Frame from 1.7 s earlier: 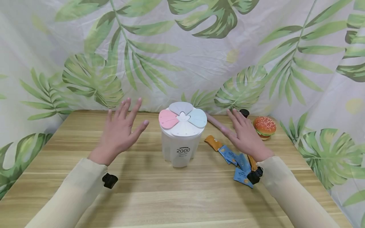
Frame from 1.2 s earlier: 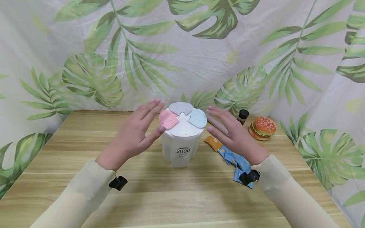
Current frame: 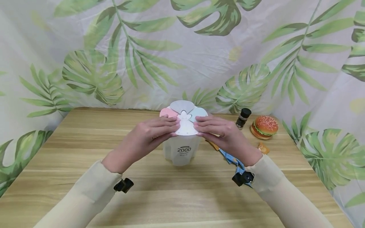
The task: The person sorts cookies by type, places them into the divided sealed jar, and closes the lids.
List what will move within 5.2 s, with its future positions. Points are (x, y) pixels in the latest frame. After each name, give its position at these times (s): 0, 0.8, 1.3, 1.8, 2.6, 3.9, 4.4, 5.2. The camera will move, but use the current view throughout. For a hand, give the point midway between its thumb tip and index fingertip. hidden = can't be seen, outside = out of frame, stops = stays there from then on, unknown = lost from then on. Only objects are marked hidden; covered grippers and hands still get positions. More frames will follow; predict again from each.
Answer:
left hand: (169, 133) (171, 132) (171, 127) (171, 123) stops
right hand: (192, 132) (192, 130) (191, 120) (189, 112) (190, 111) (206, 139) (205, 139) (205, 136)

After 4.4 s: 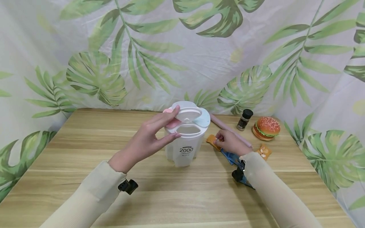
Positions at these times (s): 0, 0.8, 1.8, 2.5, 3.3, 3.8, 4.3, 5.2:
orange cookie packet: (214, 142) (213, 141) (221, 107) (192, 116) (187, 127) stops
right hand: (207, 140) (207, 137) (218, 105) (193, 115) (188, 128) (188, 130) stops

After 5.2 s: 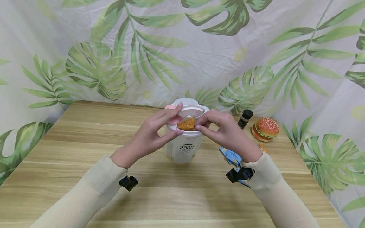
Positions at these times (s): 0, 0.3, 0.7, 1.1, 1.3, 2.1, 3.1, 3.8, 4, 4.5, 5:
orange cookie packet: (263, 149) (263, 149) (263, 149) (263, 149) (263, 149) (263, 149) (263, 153) (270, 152) (273, 149) (259, 138) (235, 126)
right hand: (190, 128) (190, 127) (199, 125) (218, 127) (231, 130) (260, 148) (257, 152) (265, 149) (267, 146) (254, 133) (233, 121)

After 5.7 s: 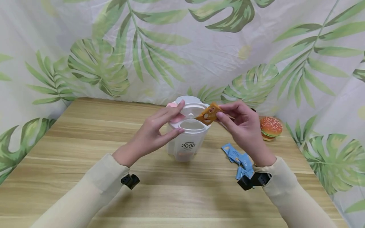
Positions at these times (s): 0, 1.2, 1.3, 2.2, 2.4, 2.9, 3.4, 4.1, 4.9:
orange cookie packet: (209, 114) (192, 127) (191, 127) hidden hidden hidden hidden hidden hidden
right hand: (212, 113) (192, 129) (192, 130) (197, 127) (207, 123) (237, 130) (252, 148) (252, 157) (258, 156)

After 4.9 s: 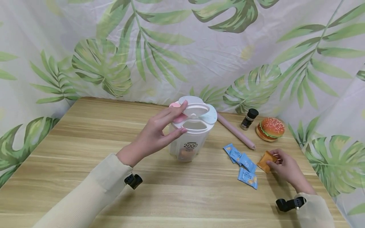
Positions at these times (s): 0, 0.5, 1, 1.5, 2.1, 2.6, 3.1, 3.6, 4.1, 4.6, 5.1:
orange cookie packet: (266, 162) (269, 154) (250, 138) (231, 123) (211, 117) (198, 124) (195, 128) hidden hidden hidden hidden
right hand: (259, 156) (262, 146) (245, 133) (230, 119) (214, 116) (199, 126) (195, 130) (193, 131) (198, 124) (202, 106) (198, 108)

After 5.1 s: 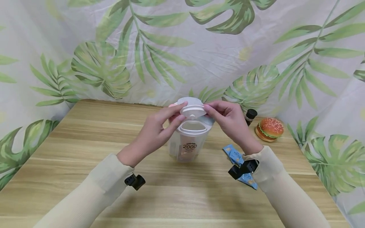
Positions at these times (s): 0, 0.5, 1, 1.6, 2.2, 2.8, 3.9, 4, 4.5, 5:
left hand: (179, 113) (180, 115) (179, 123) (179, 126) (179, 127) (180, 122) (158, 120) (158, 118) (160, 107) (163, 101)
right hand: (196, 109) (197, 114) (196, 124) (197, 129) (197, 132) (197, 129) (210, 112) (211, 114) (211, 126) (206, 139)

